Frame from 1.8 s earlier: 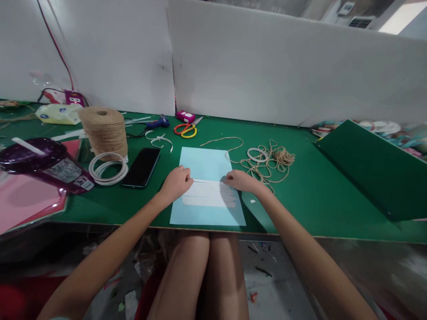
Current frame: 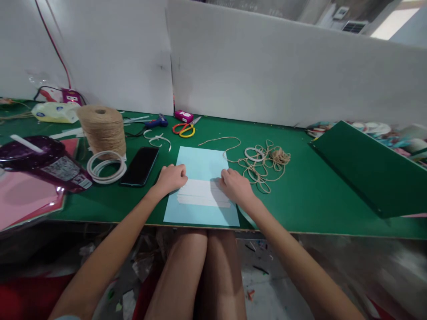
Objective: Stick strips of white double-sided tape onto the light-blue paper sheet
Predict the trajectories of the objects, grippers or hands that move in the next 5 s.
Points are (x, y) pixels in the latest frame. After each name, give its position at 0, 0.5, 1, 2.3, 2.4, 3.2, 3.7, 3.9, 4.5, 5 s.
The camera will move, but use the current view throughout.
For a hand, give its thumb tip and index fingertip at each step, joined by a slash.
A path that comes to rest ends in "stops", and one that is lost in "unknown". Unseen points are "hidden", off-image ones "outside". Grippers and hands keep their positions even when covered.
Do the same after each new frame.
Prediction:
left hand: (183, 177)/(184, 177) (187, 179)/(188, 181) (179, 177)/(180, 179) (176, 177)/(180, 169) stops
right hand: (223, 178)/(224, 178) (208, 197)/(201, 185) (230, 194)/(224, 184) (188, 209)/(185, 188) (193, 209)/(191, 186) (222, 196)/(218, 180) (243, 165)/(242, 163) (244, 161)/(243, 159) (238, 160)/(237, 155) (254, 159)/(251, 159)

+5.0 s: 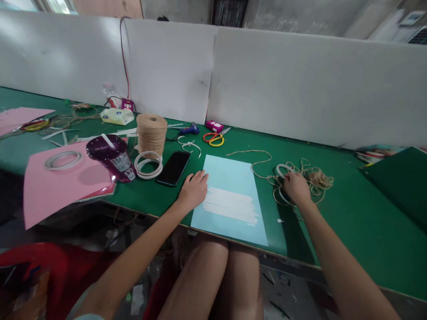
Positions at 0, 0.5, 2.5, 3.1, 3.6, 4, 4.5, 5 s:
white double-sided tape roll: (286, 172) (281, 171) hidden (303, 153) (298, 168) (292, 171) (300, 180) (296, 179)
loose tangled jute twine: (305, 180) (301, 185) hidden (280, 189) stops
left hand: (206, 185)/(209, 175) (206, 184)/(209, 175) (205, 185)/(208, 176) (202, 182)/(207, 181) (187, 164)/(177, 151) (187, 164)/(180, 148) (177, 166)/(175, 167) (178, 171)/(178, 166)

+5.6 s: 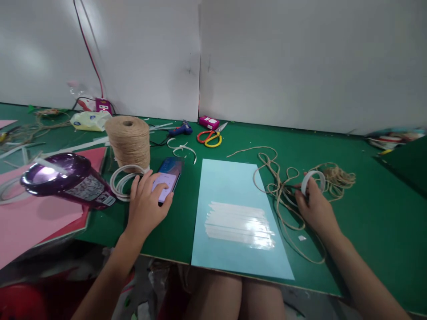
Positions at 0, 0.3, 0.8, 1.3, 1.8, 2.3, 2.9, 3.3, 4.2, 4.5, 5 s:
white double-sided tape roll: (314, 183) (313, 183) (310, 182) (309, 182) (314, 182) (287, 178) (243, 171) (244, 172) (243, 173) (243, 173) (255, 166)
left hand: (170, 193)/(168, 188) (171, 194)/(169, 185) (170, 195)/(169, 185) (169, 196)/(170, 183) (169, 196)/(173, 189) (203, 212)/(213, 214) (235, 185)/(237, 173) (237, 189)/(240, 177) (232, 182)/(236, 171) (229, 180)/(232, 178) (234, 187)/(236, 189)
right hand: (295, 191)/(300, 174) (294, 190)/(300, 174) (293, 190)/(297, 182) (294, 191)/(295, 186) (298, 190)/(298, 185) unknown

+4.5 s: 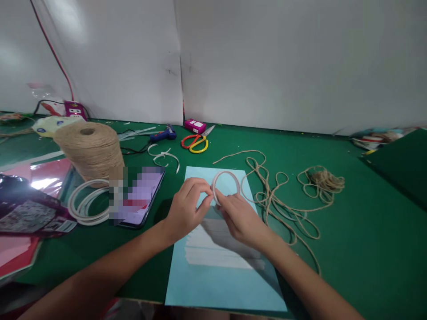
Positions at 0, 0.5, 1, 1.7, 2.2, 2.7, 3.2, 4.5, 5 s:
white double-sided tape roll: (226, 187) (240, 177) (252, 172) (264, 170) (244, 178) (254, 173) (286, 177) (290, 183) (290, 183)
white tape strip: hidden (224, 201) (228, 195) (238, 199) (216, 185) (220, 204) (209, 179) (222, 217) (227, 218)
left hand: (210, 196)/(213, 195) (214, 205)/(217, 208) (211, 203)/(214, 206) (215, 208)/(220, 212) (201, 181)/(199, 183) (210, 200)/(211, 202) (192, 179)/(190, 179) (203, 212)/(209, 207) (206, 212)/(214, 208)
right hand: (225, 210)/(211, 189) (235, 196)/(225, 173) (245, 188)/(237, 165) (258, 180)/(250, 157) (245, 189)/(232, 171) (249, 186)/(242, 165) (280, 183)/(274, 172) (244, 217)/(251, 226) (251, 219)/(257, 234)

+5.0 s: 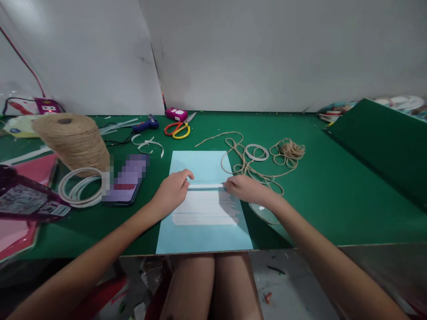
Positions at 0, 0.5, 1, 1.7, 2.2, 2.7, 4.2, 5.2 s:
white tape strip: (206, 186) (214, 187) (222, 183) (223, 180) (220, 180) (215, 187) (210, 190) (207, 192)
left hand: (187, 183)/(194, 180) (192, 181)/(197, 179) (199, 176)/(204, 178) (195, 174)/(198, 175) (192, 176)/(195, 176) (191, 184)/(194, 182) (188, 186)/(193, 187) (188, 186)/(193, 185)
right hand: (226, 184)/(231, 195) (234, 184)/(237, 193) (236, 188)/(230, 191) (235, 182)/(235, 185) (234, 182)/(235, 185) (231, 185)/(233, 189) stops

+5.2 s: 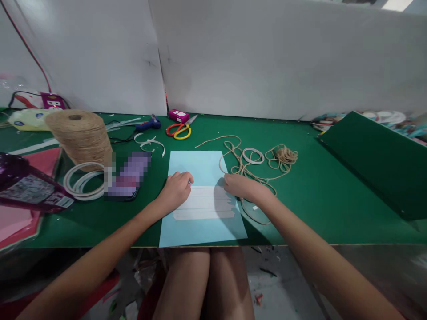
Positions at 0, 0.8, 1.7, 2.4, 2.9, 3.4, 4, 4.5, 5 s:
white double-sided tape roll: (253, 156) (253, 156) (253, 156) (253, 156) (253, 156) (251, 151) (247, 155) (246, 158) (214, 173)
white tape strip: (207, 188) (202, 196) (202, 196) (202, 196) (202, 196) (202, 196) (202, 196) (202, 196) hidden
left hand: (187, 184)/(192, 183) (183, 185)/(184, 187) (151, 164)/(136, 145) (150, 166)/(140, 146) (155, 164)/(147, 145) (187, 173)/(187, 173) (145, 170)/(129, 147) (150, 169)/(139, 148) (205, 184)/(210, 174)
right hand: (228, 186)/(228, 190) (201, 208)/(199, 190) (238, 187)/(228, 184) (258, 181)/(251, 177) (258, 179)/(254, 176) (252, 159)/(249, 158) (247, 164)/(243, 161) (245, 169)/(242, 166) (213, 188)/(211, 185)

